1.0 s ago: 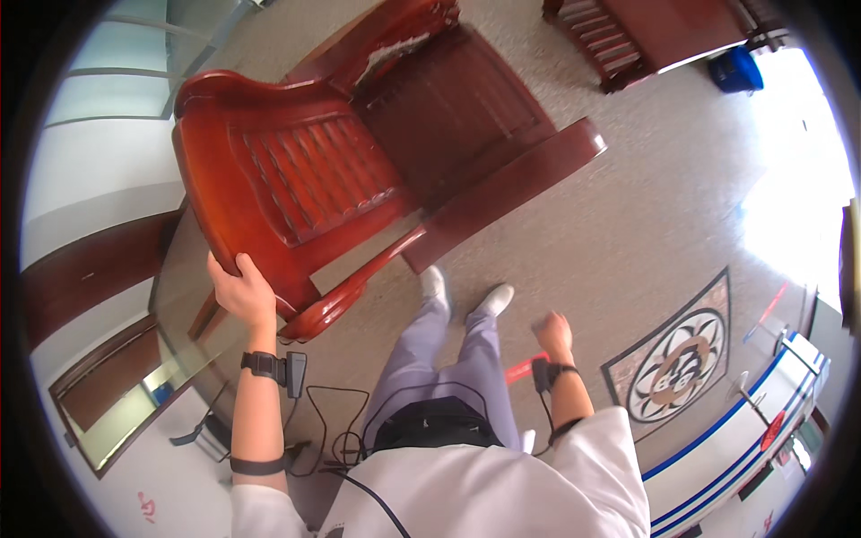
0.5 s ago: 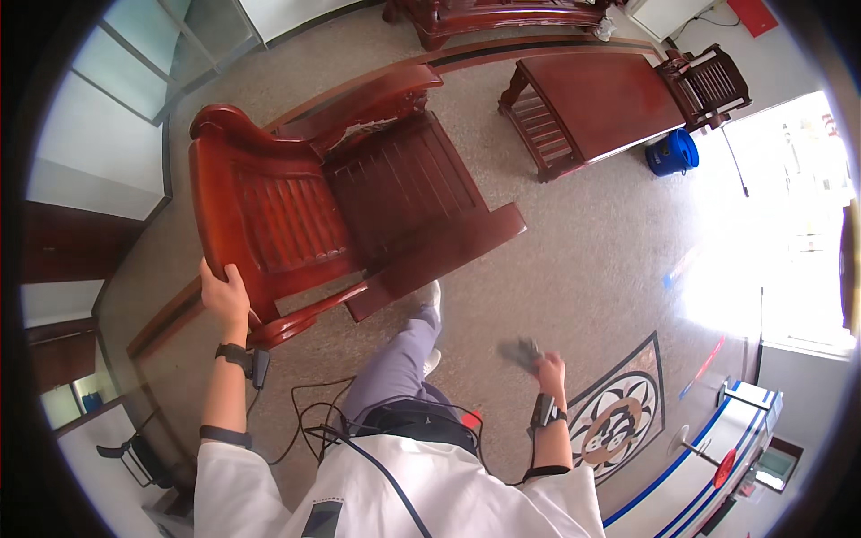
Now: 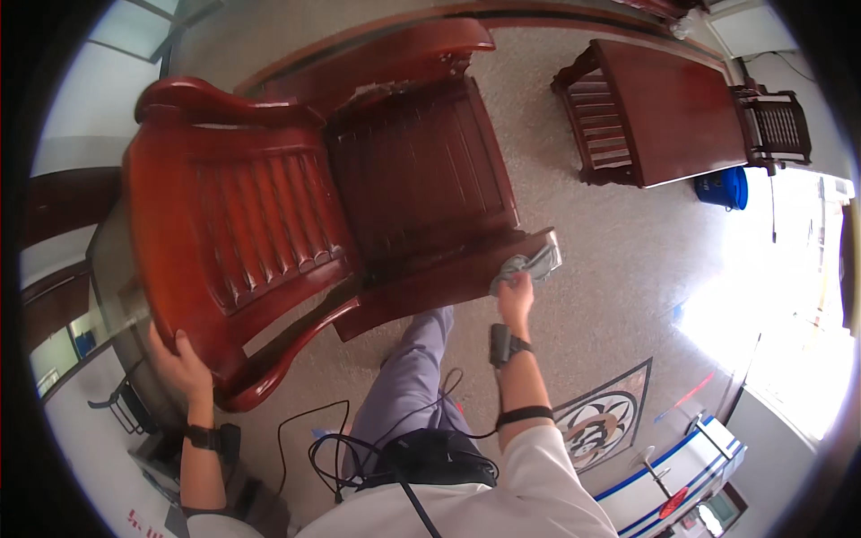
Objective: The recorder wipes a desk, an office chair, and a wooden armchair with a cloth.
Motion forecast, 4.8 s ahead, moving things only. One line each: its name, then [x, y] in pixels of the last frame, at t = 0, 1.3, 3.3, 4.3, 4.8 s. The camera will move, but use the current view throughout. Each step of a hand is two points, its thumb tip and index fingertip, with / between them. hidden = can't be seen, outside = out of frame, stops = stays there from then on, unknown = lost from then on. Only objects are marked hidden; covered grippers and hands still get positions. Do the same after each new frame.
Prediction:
gray cleaning cloth: [529, 265] [593, 396] [641, 412] [706, 421] [714, 412]
left hand: [172, 337]/[151, 321] [185, 328]/[163, 315] [705, 289]/[699, 286] unknown
right hand: [496, 281]/[507, 275] [597, 387]/[600, 384] [632, 431]/[630, 429] [699, 434]/[698, 433] [710, 414]/[708, 414]

